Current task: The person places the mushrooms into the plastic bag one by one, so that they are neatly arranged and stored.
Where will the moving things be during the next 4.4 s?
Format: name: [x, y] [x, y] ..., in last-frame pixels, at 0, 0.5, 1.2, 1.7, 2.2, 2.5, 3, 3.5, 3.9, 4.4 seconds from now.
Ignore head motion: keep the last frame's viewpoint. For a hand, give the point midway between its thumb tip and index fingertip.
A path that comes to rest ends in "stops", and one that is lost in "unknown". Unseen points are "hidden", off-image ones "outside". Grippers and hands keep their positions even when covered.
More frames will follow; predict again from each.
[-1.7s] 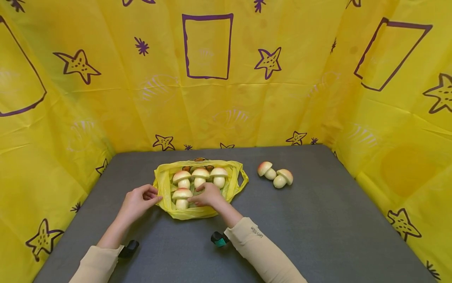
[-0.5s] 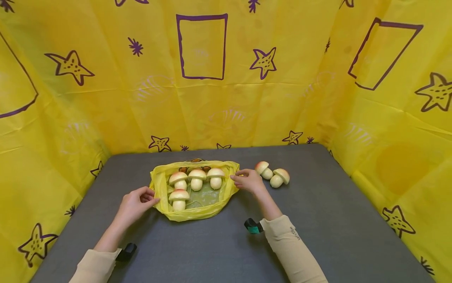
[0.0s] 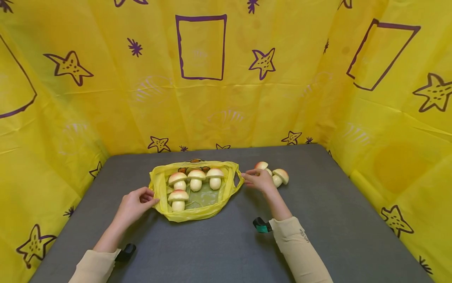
right hand: [242, 175] [255, 173] [268, 174] [275, 178] [281, 182] stops

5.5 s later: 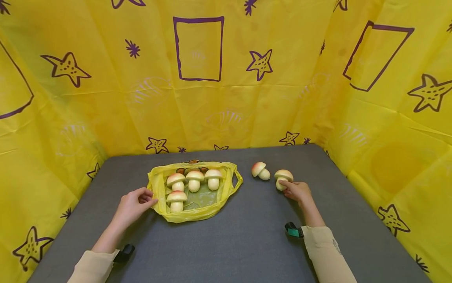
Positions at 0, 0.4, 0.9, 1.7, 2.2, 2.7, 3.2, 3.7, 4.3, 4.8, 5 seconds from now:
cream mushroom with reddish cap: [283, 179] [284, 179] [285, 177] [280, 175] [272, 174] [261, 174] [249, 175] [237, 177] [223, 179] [213, 180] [210, 182]
right hand: [281, 184] [281, 184] [283, 184] [278, 182] [269, 181] [258, 181] [247, 182] [234, 185] [220, 188] [213, 190] [209, 192]

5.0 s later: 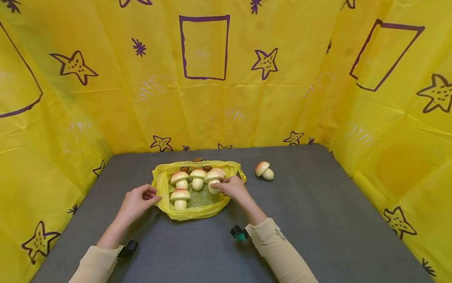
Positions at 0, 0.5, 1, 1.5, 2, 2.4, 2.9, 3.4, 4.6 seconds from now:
cream mushroom with reddish cap: [214, 181] [206, 186] [201, 191] [200, 194] stops
right hand: [213, 190] [205, 195] [201, 200] [200, 202] [198, 205] [198, 205] [199, 205] [204, 201] [241, 172]

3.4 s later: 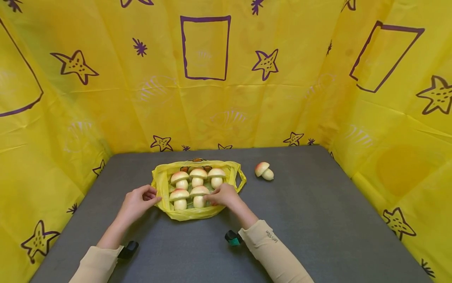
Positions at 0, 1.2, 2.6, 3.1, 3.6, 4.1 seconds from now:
right hand: [204, 201] [241, 172] [270, 165] [268, 170] [265, 173] [263, 173]

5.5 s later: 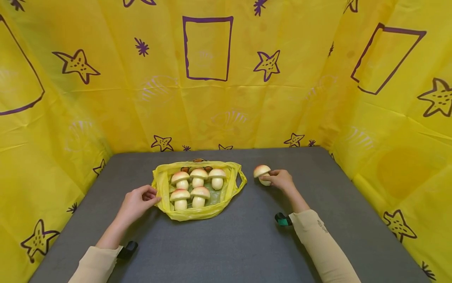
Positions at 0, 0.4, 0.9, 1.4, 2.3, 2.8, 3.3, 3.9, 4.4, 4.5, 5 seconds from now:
cream mushroom with reddish cap: [263, 175] [261, 174] [257, 175] [252, 176] [238, 180] [227, 180] [219, 182] [218, 187] [219, 190] stops
right hand: [263, 177] [261, 177] [257, 177] [252, 179] [236, 186] [225, 187] [217, 190] [217, 195] [218, 199] stops

